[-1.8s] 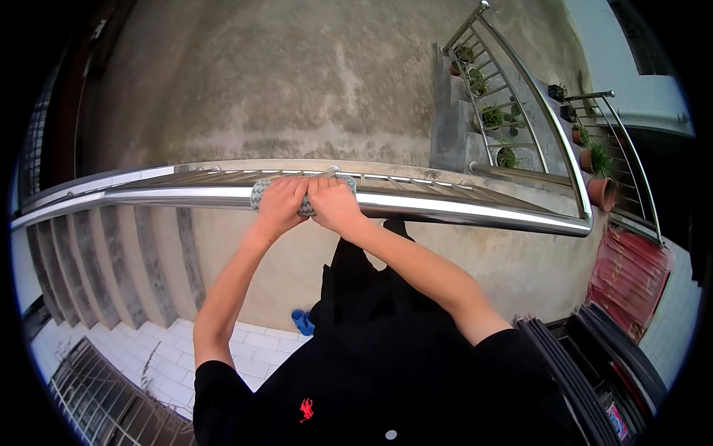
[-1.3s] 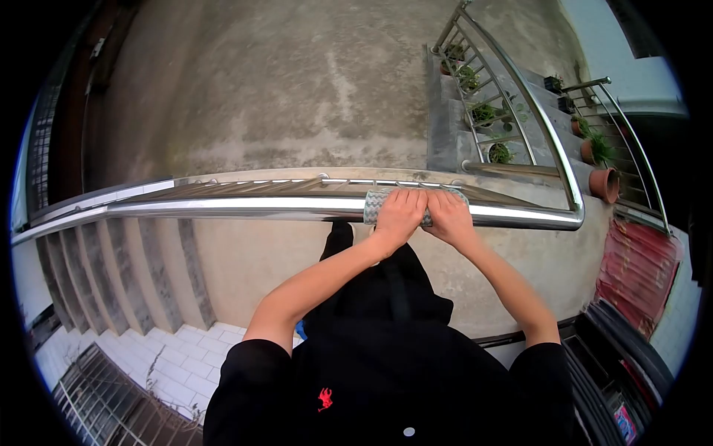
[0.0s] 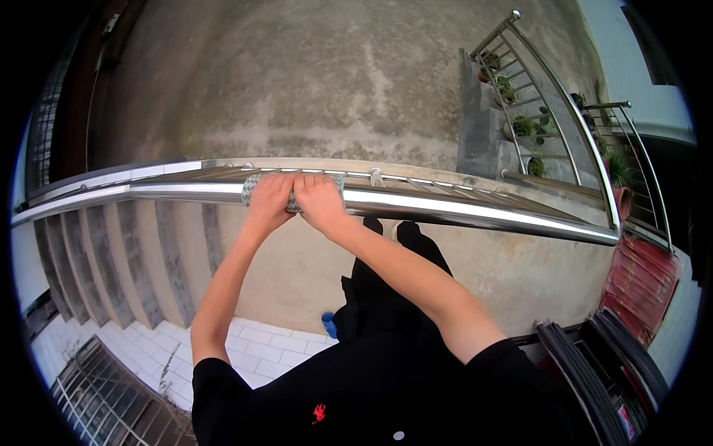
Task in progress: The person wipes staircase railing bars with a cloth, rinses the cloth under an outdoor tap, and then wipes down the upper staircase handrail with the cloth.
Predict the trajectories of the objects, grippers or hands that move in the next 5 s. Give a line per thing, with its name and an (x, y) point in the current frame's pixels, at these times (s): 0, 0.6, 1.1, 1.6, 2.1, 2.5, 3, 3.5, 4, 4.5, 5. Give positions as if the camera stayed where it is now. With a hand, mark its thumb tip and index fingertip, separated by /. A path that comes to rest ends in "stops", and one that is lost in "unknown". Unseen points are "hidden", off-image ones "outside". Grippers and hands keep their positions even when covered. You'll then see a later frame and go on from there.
grey-green zigzag cloth: (293, 192) (484, 214) (448, 208) (246, 194) (240, 189) (384, 198) (397, 200) (215, 192) (185, 190) (315, 192) (313, 192)
left hand: (297, 204)/(300, 174) (484, 213)/(491, 198) (434, 210)/(443, 194) (234, 201)/(233, 178) (249, 202)/(246, 180) (387, 203)/(392, 186) (385, 204)/(394, 189) (204, 198)/(201, 177) (191, 199)/(186, 176) (316, 200)/(319, 179) (306, 195)/(310, 180)
right hand: (308, 195)/(305, 181) (492, 224)/(499, 199) (439, 218)/(448, 192) (248, 200)/(244, 179) (259, 201)/(256, 180) (401, 214)/(402, 186) (395, 216)/(398, 185) (217, 201)/(213, 179) (203, 199)/(198, 180) (329, 205)/(324, 179) (311, 205)/(309, 174)

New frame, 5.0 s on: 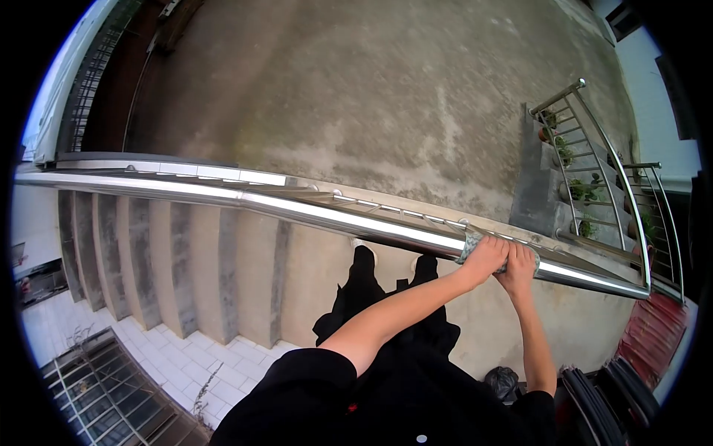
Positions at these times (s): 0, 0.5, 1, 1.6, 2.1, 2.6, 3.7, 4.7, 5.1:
grey-green zigzag cloth: (500, 253) (299, 211) (286, 206) (464, 249) (395, 231) (251, 198) (490, 255) (361, 223) (459, 246)
left hand: (491, 255)/(498, 243) (284, 213)/(287, 190) (291, 210)/(292, 192) (460, 245)/(467, 234) (378, 231)/(387, 214) (240, 201)/(245, 182) (485, 252)/(494, 243) (355, 233)/(366, 206) (452, 256)/(461, 236)
right hand: (492, 263)/(504, 239) (301, 216)/(298, 196) (303, 216)/(302, 198) (467, 258)/(474, 234) (389, 239)/(393, 215) (257, 205)/(257, 189) (493, 261)/(502, 245) (369, 230)/(373, 211) (463, 253)/(472, 239)

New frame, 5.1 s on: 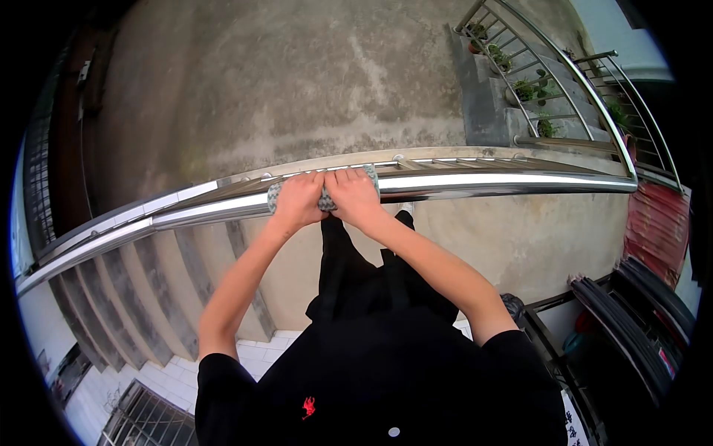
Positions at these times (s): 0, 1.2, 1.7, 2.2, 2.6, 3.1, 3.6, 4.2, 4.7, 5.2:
grey-green zigzag cloth: (324, 192) (308, 195) (455, 183) (501, 180) (466, 182) (478, 181) (509, 180) (440, 182) (441, 183) (517, 180)
left hand: (323, 205)/(321, 181) (309, 205)/(304, 180) (450, 192)/(454, 168) (494, 186)/(500, 171) (457, 194)/(465, 167) (472, 187)/(478, 165) (498, 188)/(508, 168) (435, 194)/(439, 167) (439, 192)/(443, 169) (515, 184)/(521, 168)
right hand: (334, 198)/(333, 179) (320, 201)/(315, 182) (463, 186)/(466, 169) (502, 188)/(509, 168) (471, 185)/(472, 170) (484, 190)/(488, 166) (509, 187)/(514, 164) (449, 192)/(448, 172) (448, 189)/(450, 172) (522, 180)/(524, 170)

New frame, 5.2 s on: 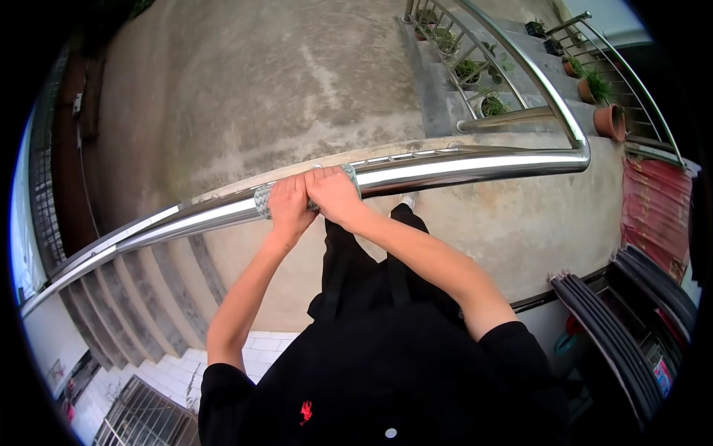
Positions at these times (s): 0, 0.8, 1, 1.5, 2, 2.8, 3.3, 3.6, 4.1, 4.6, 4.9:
grey-green zigzag cloth: (308, 193) (424, 172) (372, 180) (365, 182) (499, 164) (410, 174) (437, 172) (514, 164) (525, 161) (402, 175) (405, 174)
left hand: (310, 197)/(308, 179) (414, 182)/(415, 161) (365, 193)/(365, 167) (367, 192)/(364, 165) (493, 174)/(496, 150) (407, 188)/(407, 158) (437, 185)/(436, 155) (507, 175)/(512, 150) (516, 170)/(521, 151) (396, 187)/(399, 157) (403, 186)/(402, 161)
right hand: (322, 190)/(317, 179) (428, 182)/(428, 158) (382, 189)/(378, 165) (380, 187)/(377, 168) (505, 175)/(509, 153) (428, 185)/(419, 159) (449, 184)/(447, 158) (522, 175)/(524, 152) (527, 174)/(528, 148) (415, 185)/(412, 159) (417, 182)/(416, 160)

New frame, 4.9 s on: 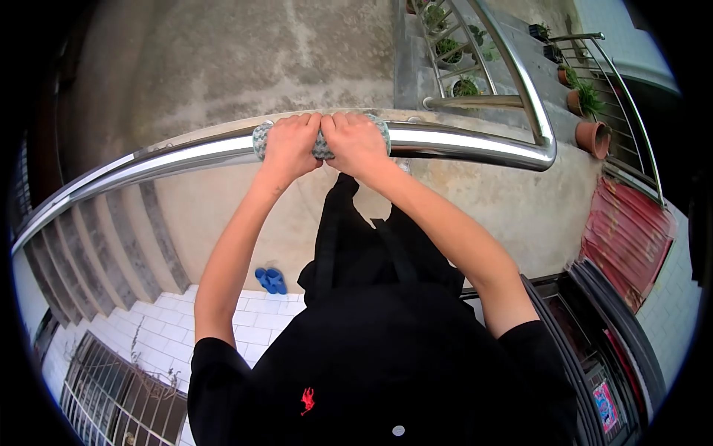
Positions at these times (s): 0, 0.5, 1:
grey-green zigzag cloth: (321, 138) (442, 144) (430, 139)
left hand: (318, 151)/(318, 124) (430, 153)/(437, 128) (423, 153)/(433, 128)
right hand: (335, 148)/(333, 125) (446, 155)/(452, 131) (438, 155)/(439, 121)

